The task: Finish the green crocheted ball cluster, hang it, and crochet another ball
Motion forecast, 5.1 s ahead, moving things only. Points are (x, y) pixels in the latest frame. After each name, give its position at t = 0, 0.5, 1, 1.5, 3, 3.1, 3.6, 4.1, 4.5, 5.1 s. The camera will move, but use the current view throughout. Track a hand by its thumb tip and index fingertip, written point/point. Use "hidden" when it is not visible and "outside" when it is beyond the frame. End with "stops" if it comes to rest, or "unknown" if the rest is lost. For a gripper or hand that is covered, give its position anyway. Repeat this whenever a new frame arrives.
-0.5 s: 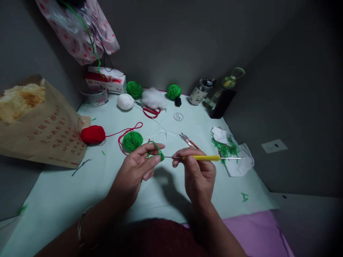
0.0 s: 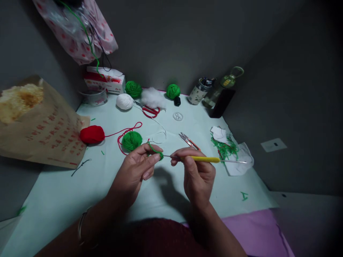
yellow-handled crochet hook: (202, 159) (202, 159) (202, 161) (198, 157) (197, 185) (199, 186) (200, 172) (199, 155) (186, 194) (199, 155)
small green crocheted piece: (161, 156) (162, 157) (161, 159) (166, 160) (164, 157) (164, 158) (165, 158) (163, 160) (163, 159) (162, 156)
left hand: (162, 154)/(161, 152) (162, 155)/(161, 154) (161, 157)/(162, 157) (168, 157)/(160, 138) (165, 157)/(165, 143) (165, 156)/(162, 140) (165, 157)/(154, 133) (165, 157)/(157, 136) (165, 159)/(156, 134) (163, 154)/(159, 135)
right hand: (187, 157)/(179, 156) (187, 157)/(180, 156) (186, 158)/(178, 157) (182, 156)/(176, 155) (175, 164)/(168, 157) (177, 166)/(172, 159) (177, 160)/(171, 157) (184, 156)/(177, 156) (168, 170)/(160, 164) (184, 153)/(178, 153)

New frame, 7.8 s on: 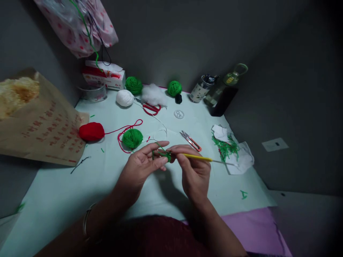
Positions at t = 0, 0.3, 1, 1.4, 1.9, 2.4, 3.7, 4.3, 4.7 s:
yellow-handled crochet hook: (196, 157) (202, 149) (207, 160) (200, 172) (203, 152) (197, 157) (199, 156) (200, 156) (199, 153)
left hand: (170, 156)/(169, 143) (167, 156)/(168, 144) (167, 154)/(169, 142) (167, 153)/(170, 144) (166, 154)/(168, 144) (170, 156)/(171, 143) (173, 156)/(168, 138) (171, 155)/(164, 135) (168, 156)/(165, 136)
right hand: (179, 153)/(174, 151) (190, 151)/(182, 151) (187, 157)/(178, 155) (179, 161)/(172, 155) (190, 151)/(183, 152) (181, 155)/(175, 153) (183, 154)/(178, 151) (185, 154)/(180, 151) (187, 152)/(182, 151)

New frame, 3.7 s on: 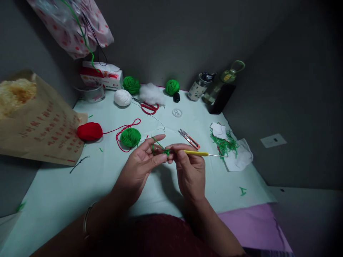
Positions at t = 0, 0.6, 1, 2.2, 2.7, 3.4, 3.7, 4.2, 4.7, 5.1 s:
yellow-handled crochet hook: (194, 153) (195, 152) (194, 150) (198, 148) (204, 169) (195, 160) (199, 165) (196, 147) (203, 162) (200, 172)
left hand: (168, 153)/(164, 136) (167, 152)/(161, 133) (164, 153)/(161, 134) (165, 155)/(164, 139) (166, 156)/(165, 141) (167, 158)/(166, 139) (163, 153)/(167, 143) (164, 156)/(166, 143) (163, 155)/(164, 143) (163, 156)/(161, 138)
right hand: (179, 151)/(174, 149) (180, 151)/(176, 148) (183, 149)/(177, 148) (188, 149)/(180, 151) (184, 163)/(177, 158) (175, 156)/(169, 152) (178, 159)/(171, 153) (185, 149)/(177, 149) (185, 159)/(176, 156) (178, 166)/(169, 160)

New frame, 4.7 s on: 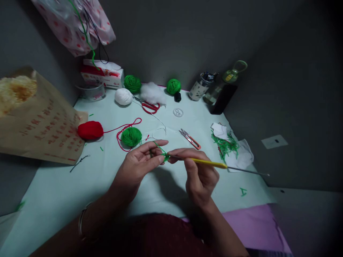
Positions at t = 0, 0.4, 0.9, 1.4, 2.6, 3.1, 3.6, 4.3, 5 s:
yellow-handled crochet hook: (206, 163) (203, 173) (203, 160) (204, 156) (203, 152) (209, 171) (169, 183) (205, 152) (191, 172)
left hand: (165, 155)/(166, 143) (165, 156)/(162, 138) (162, 152)/(164, 137) (161, 154)/(161, 138) (172, 158)/(170, 143) (167, 158)/(166, 144) (161, 152)/(163, 140) (168, 158)/(170, 141) (169, 155)/(165, 136)
right hand: (187, 160)/(178, 156) (180, 166)/(171, 160) (184, 156)/(176, 154) (188, 155)/(180, 153) (190, 152)/(182, 151) (187, 165)/(178, 161) (167, 162)/(157, 157) (190, 152)/(182, 152) (178, 158)/(172, 154)

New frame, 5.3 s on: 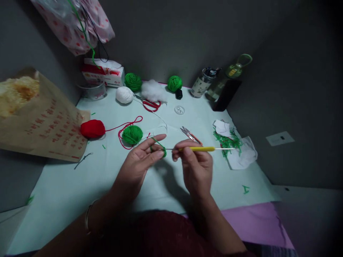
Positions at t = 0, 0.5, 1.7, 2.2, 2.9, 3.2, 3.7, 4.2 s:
yellow-handled crochet hook: (200, 149) (199, 141) (201, 158) (194, 158) (205, 154) (201, 159) (202, 152) (197, 155)
small green crocheted piece: (164, 153) (165, 152) (161, 152) (165, 153) (163, 159) (169, 160) (160, 154) (159, 155)
left hand: (164, 150)/(165, 137) (165, 150)/(164, 135) (162, 150)/(160, 134) (164, 151)/(163, 135) (166, 159)/(171, 147) (170, 161)/(170, 142) (161, 152)/(160, 145) (160, 152)/(158, 149)
right hand: (186, 149)/(180, 147) (188, 142)/(178, 145) (184, 155)/(178, 152) (173, 155)/(167, 150) (193, 155)/(186, 153) (187, 157)/(181, 155) (186, 148)/(180, 146) (179, 152)/(173, 150)

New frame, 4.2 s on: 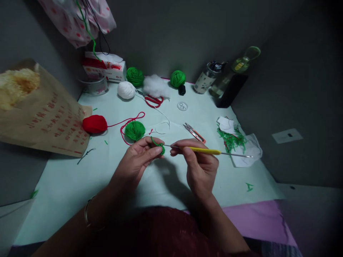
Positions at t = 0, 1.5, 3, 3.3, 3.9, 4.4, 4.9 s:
yellow-handled crochet hook: (203, 151) (200, 144) (196, 157) (197, 139) (205, 150) (190, 177) (179, 167)
small green crocheted piece: (162, 150) (166, 152) (168, 155) (168, 149) (163, 150) (163, 149) (158, 143)
left hand: (164, 147)/(161, 144) (167, 150)/(169, 142) (170, 153)/(163, 127) (167, 150)/(161, 127) (163, 148)/(160, 129) (163, 149)/(163, 132) (162, 146)/(160, 128)
right hand: (184, 148)/(178, 145) (183, 142)/(177, 140) (174, 152)/(168, 149) (184, 141)/(179, 140) (186, 150)/(177, 147) (174, 158)/(163, 153) (166, 153)/(159, 145)

